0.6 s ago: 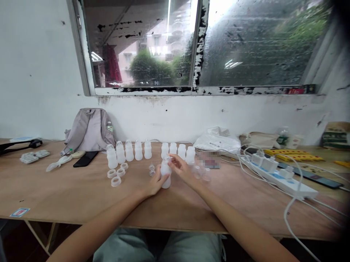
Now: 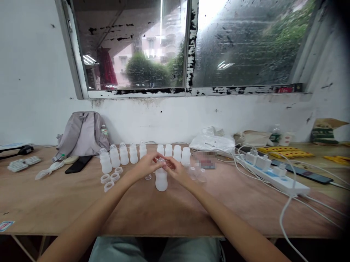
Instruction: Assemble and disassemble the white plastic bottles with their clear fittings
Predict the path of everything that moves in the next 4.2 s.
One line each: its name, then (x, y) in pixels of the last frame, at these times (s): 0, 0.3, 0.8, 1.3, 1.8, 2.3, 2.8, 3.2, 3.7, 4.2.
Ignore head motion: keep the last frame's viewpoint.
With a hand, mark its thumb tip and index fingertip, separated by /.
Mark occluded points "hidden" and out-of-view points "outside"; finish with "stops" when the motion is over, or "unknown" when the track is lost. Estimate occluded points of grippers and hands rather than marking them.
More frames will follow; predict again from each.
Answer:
white plastic bottle: (161, 179) (160, 161) (154, 152) stops
white screw ring: (119, 171) (119, 171) (119, 171) (119, 171) (130, 166) (157, 181) (162, 169) (167, 168) stops
clear bottle nipple: hidden hidden (162, 170) (162, 170) (158, 179) (163, 173) (165, 168) (168, 167) stops
clear bottle cap: (161, 162) (156, 147) (152, 143) stops
left hand: (165, 163)/(166, 159) (159, 145)/(158, 144) (153, 141)/(153, 140) (141, 150)/(140, 149) (133, 168)/(131, 164) (160, 186)/(160, 178) (162, 162)/(162, 164) (166, 172)/(167, 165) (165, 169)/(169, 167) (161, 152)/(160, 146)
right hand: (163, 166)/(161, 159) (164, 166)/(164, 156) (167, 168)/(167, 163) (164, 173)/(163, 165) (159, 179)/(158, 175) (163, 172)/(162, 170) (165, 169)/(164, 167) (170, 165)/(171, 166) (171, 165)/(170, 164) (169, 166)/(165, 165)

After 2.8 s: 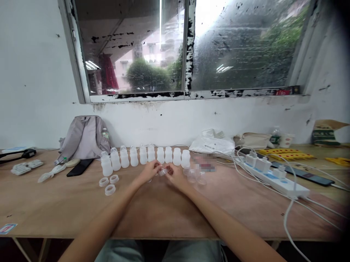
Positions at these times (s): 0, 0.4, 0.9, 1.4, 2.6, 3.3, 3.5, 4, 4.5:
white plastic bottle: (161, 155) (161, 155) (161, 155) (161, 155) (162, 178) (162, 180) (161, 180) (160, 181) (161, 184)
white screw ring: (162, 172) (167, 171) (168, 171) (169, 171) (166, 166) (168, 168) (168, 168) (168, 169) (170, 171)
left hand: (162, 165)/(162, 167) (166, 175)/(166, 168) (165, 172)/(169, 170) (161, 155)/(160, 149) (171, 172)/(166, 164) (172, 176)/(170, 169) (171, 174)/(171, 170) (169, 170)/(170, 173) (172, 174)/(172, 177)
right hand: (165, 172)/(163, 170) (170, 168)/(170, 168) (171, 168)/(170, 167) (169, 169)/(165, 168) (166, 164)/(166, 157) (171, 163)/(170, 162) (171, 163)/(169, 162) (172, 164)/(170, 162) (170, 162)/(175, 166)

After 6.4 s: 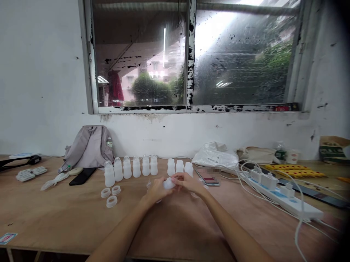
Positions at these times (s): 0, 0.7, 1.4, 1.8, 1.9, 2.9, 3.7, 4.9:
white plastic bottle: (165, 188) (162, 196) (163, 197) (163, 196) (163, 196) (169, 185) stops
clear bottle cap: hidden hidden hidden hidden hidden (191, 185) (175, 177) (172, 176)
left hand: (174, 190)/(168, 183) (174, 193)/(170, 191) (176, 198)/(171, 193) (176, 195)/(170, 191) (176, 194)/(170, 191) (177, 192)/(169, 180) (175, 191)/(167, 181) (173, 189)/(165, 183)
right hand: (172, 179)/(170, 180) (172, 177)/(176, 186) (173, 178)/(179, 184) (175, 181)/(177, 184) (174, 181)/(177, 184) (193, 187)/(196, 185) (178, 176)/(175, 171) (171, 175)/(172, 174)

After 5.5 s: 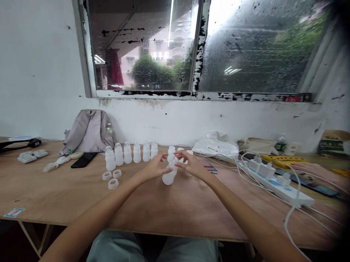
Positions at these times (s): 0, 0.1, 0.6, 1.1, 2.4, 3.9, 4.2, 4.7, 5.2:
white plastic bottle: (169, 175) (169, 174) (171, 173) (169, 173) (166, 153) stops
white screw ring: (113, 183) (113, 183) hidden hidden hidden (148, 168) (150, 172) (153, 173) (168, 171)
clear bottle nipple: (150, 176) (150, 176) (150, 176) (150, 176) (150, 176) (150, 176) (150, 176) (151, 172) (166, 171)
clear bottle cap: (173, 161) (172, 159) (171, 159) (168, 158) (164, 145) stops
left hand: (172, 170)/(169, 155) (173, 165)/(172, 152) (173, 160)/(168, 158) (171, 162)/(169, 156) (164, 146)/(164, 143) (151, 171)/(152, 166) (152, 176)/(154, 166) (156, 168)/(153, 169) (165, 165)/(165, 168)
right hand: (175, 163)/(173, 156) (174, 162)/(174, 156) (179, 163)/(175, 153) (167, 178)/(167, 173) (175, 173)/(171, 173) (168, 181)/(165, 182) (168, 181)/(166, 183) (169, 180)/(165, 176) (171, 170)/(170, 169)

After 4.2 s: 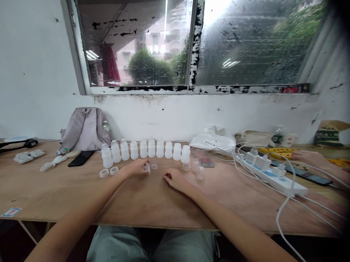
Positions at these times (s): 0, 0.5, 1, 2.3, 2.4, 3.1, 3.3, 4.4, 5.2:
white plastic bottle: (168, 150) (168, 150) (168, 150) (168, 150) (170, 149) (170, 165) (172, 162) (170, 165) (171, 166)
white screw ring: (147, 168) (150, 169) (165, 167) (174, 168) (174, 166) (177, 158) (176, 155) (175, 160) (176, 163)
clear bottle nipple: (148, 172) (149, 168) (164, 167) (174, 168) (174, 166) hidden hidden hidden hidden
left hand: (150, 172)/(151, 163) (153, 164)/(150, 165) (162, 161)/(162, 164) (166, 157)/(168, 151) (168, 152)/(169, 145) (178, 164)/(170, 153) (181, 169)/(173, 154) (175, 173)/(173, 161) (175, 175)/(174, 162)
right hand: (166, 176)/(163, 178) (166, 175)/(162, 172) (168, 166)/(167, 165) (175, 167)/(171, 163) (176, 165)/(171, 162) (181, 153)/(178, 147) (179, 154)/(180, 144) (179, 156)/(178, 155) (177, 156)/(183, 161)

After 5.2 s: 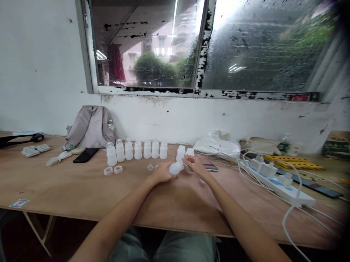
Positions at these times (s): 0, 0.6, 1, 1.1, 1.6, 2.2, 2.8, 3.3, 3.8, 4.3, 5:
white plastic bottle: (175, 168) (175, 169) (173, 167) (172, 165) (170, 164) (172, 165) (173, 166) (173, 166) (173, 166) (173, 166) (172, 152)
white screw ring: (180, 165) (179, 167) (177, 163) (176, 161) (174, 160) hidden hidden hidden hidden hidden hidden
clear bottle cap: hidden hidden hidden hidden (189, 162) (181, 159) (181, 162) (181, 162) (180, 161) (179, 161) (175, 142)
left hand: (179, 178)/(178, 164) (177, 177)/(177, 165) (175, 171)/(174, 160) (174, 169)/(172, 158) (176, 171)/(169, 159) (177, 173)/(172, 161) (178, 174)/(174, 162) (178, 174)/(174, 162) (179, 174)/(175, 164) (178, 172)/(172, 161) (140, 161)/(140, 159)
right hand: (182, 158)/(187, 164) (178, 163)/(177, 164) (177, 162)/(177, 160) (180, 159)/(179, 157) (189, 160)/(189, 159) (184, 159)/(181, 155) (183, 160)/(180, 157) (183, 160)/(181, 157) (184, 163)/(180, 156) (179, 162)/(176, 156) (173, 145)/(174, 140)

